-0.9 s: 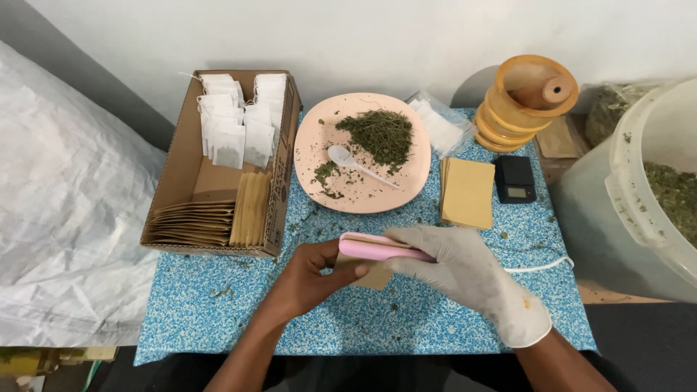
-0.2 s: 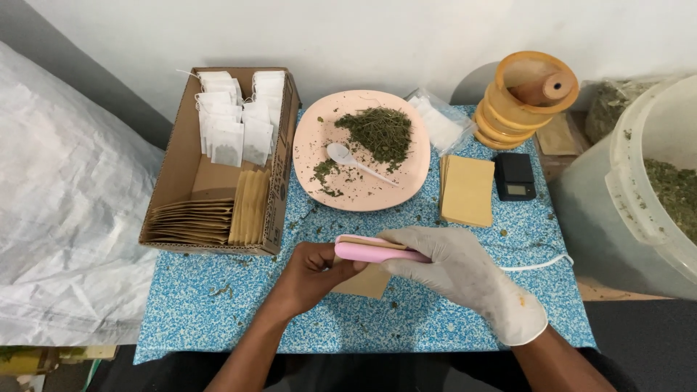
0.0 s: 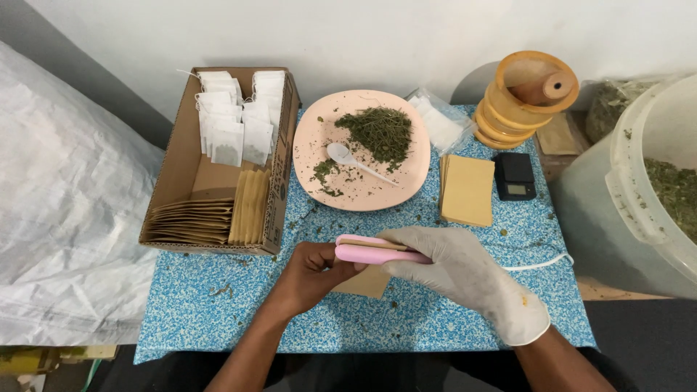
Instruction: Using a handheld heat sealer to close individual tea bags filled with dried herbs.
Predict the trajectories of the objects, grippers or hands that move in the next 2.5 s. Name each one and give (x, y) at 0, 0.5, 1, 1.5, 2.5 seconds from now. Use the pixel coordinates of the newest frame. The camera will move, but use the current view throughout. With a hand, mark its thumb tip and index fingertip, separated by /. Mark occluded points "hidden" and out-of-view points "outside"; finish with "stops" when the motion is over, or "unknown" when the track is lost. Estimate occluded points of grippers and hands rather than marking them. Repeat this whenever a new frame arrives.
left hand: (363, 262)/(369, 260) (363, 263)/(369, 260) (371, 277)/(380, 265) (371, 275)/(378, 268) (366, 262)/(339, 288)

